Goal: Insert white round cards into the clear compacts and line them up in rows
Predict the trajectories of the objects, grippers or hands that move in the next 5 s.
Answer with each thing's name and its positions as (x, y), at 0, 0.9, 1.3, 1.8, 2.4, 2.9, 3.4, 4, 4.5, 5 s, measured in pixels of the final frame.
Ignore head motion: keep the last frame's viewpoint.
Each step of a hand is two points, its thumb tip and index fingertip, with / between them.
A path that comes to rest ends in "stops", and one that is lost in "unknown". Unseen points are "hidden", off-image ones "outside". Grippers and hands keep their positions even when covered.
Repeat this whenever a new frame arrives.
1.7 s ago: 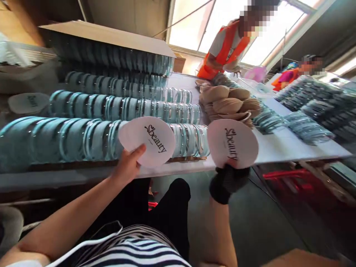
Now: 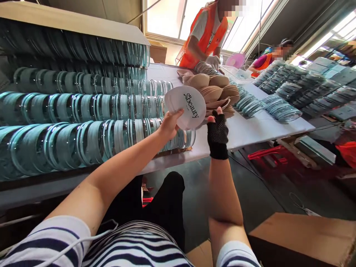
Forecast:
stack of white round cards: (185, 108) (166, 104) (166, 105) (166, 105) (162, 113) (146, 104) (147, 106) (148, 104) (142, 106) (125, 102)
white round card: hidden hidden hidden hidden (173, 113) (167, 145) (163, 136) hidden hidden hidden
white round card: hidden hidden hidden hidden hidden hidden hidden hidden (157, 104) (148, 147)
left hand: (183, 109)/(184, 107) (162, 104)/(158, 99) (163, 105)/(160, 99) (166, 105)/(166, 101) (161, 115)/(162, 115) (143, 104)/(140, 101) (144, 105)/(141, 99) (145, 104)/(142, 99) (139, 107)/(141, 104) (122, 100)/(122, 96)
right hand: (208, 121)/(210, 114) (183, 146)/(187, 145) (179, 142)/(180, 144) (173, 142)/(168, 144) (185, 127)/(188, 122) (172, 151)/(175, 146) (165, 141)/(166, 141) (168, 136)/(166, 134) (166, 120)/(174, 112) (150, 154)/(156, 146)

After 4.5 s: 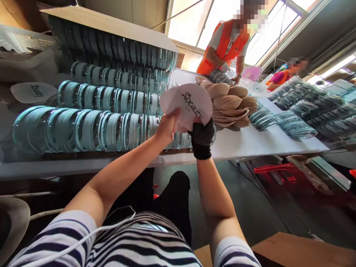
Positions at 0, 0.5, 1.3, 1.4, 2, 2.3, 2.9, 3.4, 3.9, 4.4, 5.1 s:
stack of white round cards: (179, 106) (163, 101) (160, 101) (160, 102) (156, 102) (148, 95) (144, 99) (144, 98) (144, 98) (140, 110) (118, 91)
white round card: (193, 106) (174, 143) (172, 133) (171, 133) hidden hidden hidden hidden hidden hidden hidden
white round card: hidden hidden hidden hidden (162, 102) (183, 120) (155, 137) hidden hidden hidden hidden
white round card: hidden hidden hidden hidden hidden hidden hidden hidden hidden (146, 110) (136, 138)
left hand: (177, 107)/(177, 105) (162, 99)/(160, 96) (157, 100)/(155, 96) (156, 100)/(155, 96) (159, 103)/(159, 101) (148, 96)/(148, 93) (139, 94)/(142, 92) (138, 96)/(139, 91) (138, 96)/(140, 92) (142, 110)/(142, 109) (112, 90)/(114, 84)
right hand: (199, 121)/(204, 115) (177, 149)/(180, 143) (172, 141)/(172, 142) (169, 145)/(168, 140) (170, 114)/(175, 101) (186, 135)/(193, 129) (160, 138)/(162, 139) (151, 148)/(149, 138) (148, 127)/(147, 134) (157, 125)/(159, 109) (140, 145)/(143, 134)

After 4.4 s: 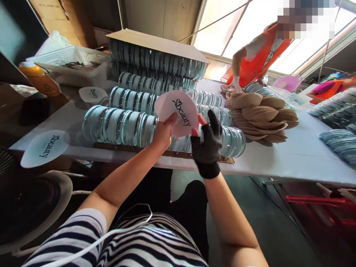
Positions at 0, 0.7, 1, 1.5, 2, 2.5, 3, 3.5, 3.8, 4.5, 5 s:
stack of white round cards: (176, 113) (157, 95) (158, 97) (156, 97) (64, 88) (87, 105) (151, 121) (162, 97) (157, 98) (154, 99) (154, 98)
white round card: (182, 113) (167, 138) (168, 136) hidden hidden hidden hidden hidden hidden hidden hidden
white round card: hidden hidden hidden hidden hidden hidden (164, 125) (179, 150) (166, 135) (165, 124) (166, 124)
row of clear compacts: (159, 132) (159, 132) (159, 132) (159, 132) (159, 132) (177, 133) (181, 132) stops
left hand: (179, 113)/(177, 112) (154, 94)/(154, 89) (153, 95)/(154, 90) (155, 96)/(156, 92) (67, 98)/(76, 85) (93, 108)/(85, 99) (156, 125)/(155, 124) (158, 94)/(159, 90) (153, 96)/(154, 93) stops
right hand: (192, 127)/(194, 113) (171, 145)/(173, 135) (172, 140)/(174, 140) (162, 143)/(163, 133) (204, 140)/(206, 133) (229, 133)/(236, 128) (168, 138)/(166, 128) (187, 154)/(189, 145) (169, 141)/(171, 131) (165, 130)/(165, 133) (168, 133)/(165, 135)

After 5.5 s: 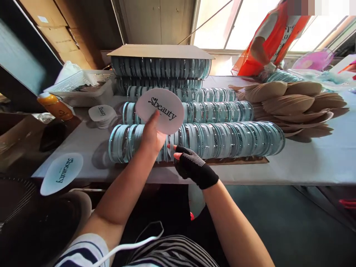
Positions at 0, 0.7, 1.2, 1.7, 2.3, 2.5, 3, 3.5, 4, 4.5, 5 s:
stack of white round cards: (160, 111) (133, 111) (130, 111) (130, 112) (121, 115) (123, 118) (102, 112) (104, 114) (101, 111) (100, 119) (63, 128)
white round card: hidden (186, 119) (157, 143) (157, 144) hidden hidden hidden hidden hidden hidden hidden
white round card: hidden hidden hidden hidden (136, 113) (141, 115) (131, 155) (142, 144) (137, 148) hidden hidden
white round card: hidden hidden hidden hidden hidden hidden hidden hidden hidden (125, 116) (117, 118)
left hand: (159, 110)/(156, 104) (142, 110)/(142, 104) (133, 107)/(134, 102) (133, 108)/(132, 103) (136, 114)/(136, 111) (126, 114)/(129, 110) (108, 108)/(110, 103) (109, 110)/(111, 104) (102, 110)/(110, 105) (116, 118)/(113, 114) (89, 125)/(87, 120)
right hand: (176, 151)/(171, 145) (192, 133)/(196, 127) (158, 149)/(163, 143) (159, 154)/(158, 151) (150, 132)/(150, 110) (160, 129)/(165, 100) (141, 174)/(138, 149) (141, 151)/(147, 138) (142, 153)/(141, 153) (135, 129)/(143, 121) (127, 138)/(138, 123)

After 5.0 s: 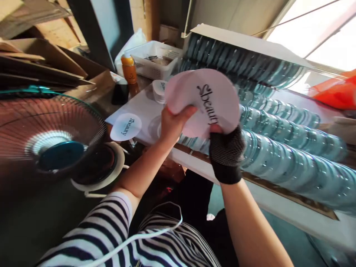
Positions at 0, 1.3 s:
stack of white round cards: (182, 98) (136, 123)
white round card: (209, 104) (181, 129)
right hand: (215, 128)/(225, 117) (186, 132)/(185, 131)

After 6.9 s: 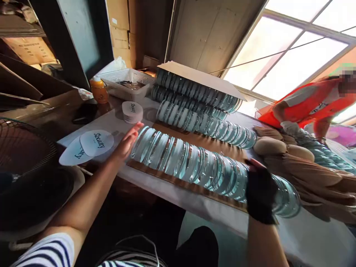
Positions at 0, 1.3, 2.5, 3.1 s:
left hand: (137, 134)/(141, 127) (144, 136)/(148, 126) (155, 142)/(159, 136) (171, 150)/(177, 142)

